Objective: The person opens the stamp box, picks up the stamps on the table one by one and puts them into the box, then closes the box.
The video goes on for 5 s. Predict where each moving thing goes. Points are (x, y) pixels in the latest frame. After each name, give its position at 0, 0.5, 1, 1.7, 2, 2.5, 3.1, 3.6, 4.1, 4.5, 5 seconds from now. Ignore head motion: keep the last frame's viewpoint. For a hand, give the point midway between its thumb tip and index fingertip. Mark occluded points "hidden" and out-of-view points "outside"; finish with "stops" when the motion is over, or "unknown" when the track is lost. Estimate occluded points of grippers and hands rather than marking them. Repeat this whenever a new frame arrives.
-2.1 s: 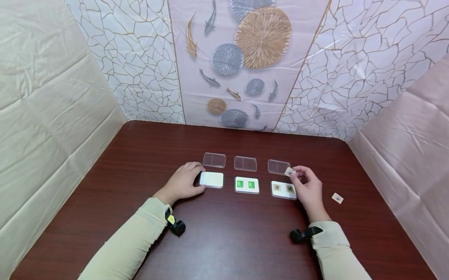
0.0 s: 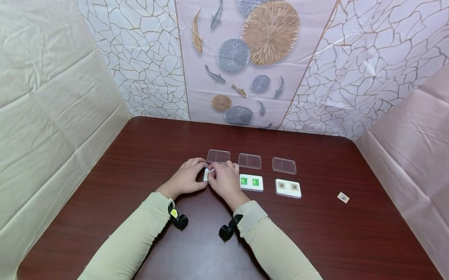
small beige stamp: (343, 198) (343, 198) (343, 198) (343, 198) (343, 198) (344, 197) (345, 196) (338, 191) (280, 172) (239, 172) (220, 175)
right hand: (215, 171) (213, 172) (213, 172) (223, 168) (270, 170) (344, 189) (347, 194) (344, 187) (286, 168) (244, 168) (223, 172)

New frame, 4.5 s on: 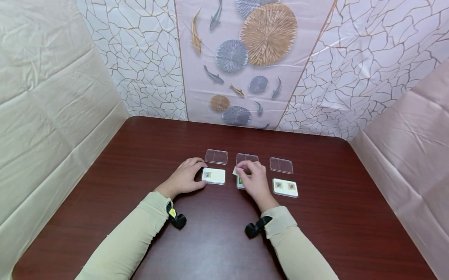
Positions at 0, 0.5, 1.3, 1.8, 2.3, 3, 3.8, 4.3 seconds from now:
small beige stamp: (237, 171) (219, 174) stops
clear plastic box lid: (216, 156) (216, 156) (216, 156) (216, 156) (217, 158) (215, 175) stops
right hand: (242, 168) (221, 172) (222, 172) (225, 157) (224, 160) (222, 176) (221, 178) (241, 160)

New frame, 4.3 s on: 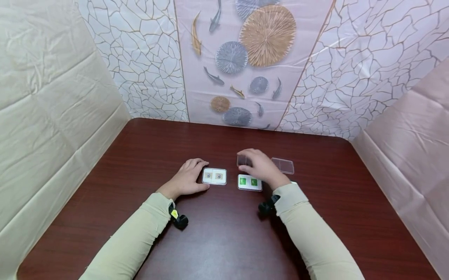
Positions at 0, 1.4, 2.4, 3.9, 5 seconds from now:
clear plastic box lid: (247, 160) (250, 179) (250, 183) (251, 185) hidden
clear plastic box lid: (283, 166) (283, 166) (283, 166) (283, 165) (287, 186)
left hand: (213, 173) (245, 177) (245, 180) (255, 179) (278, 184)
right hand: (242, 161) (260, 179) (258, 186) (286, 164) (292, 189)

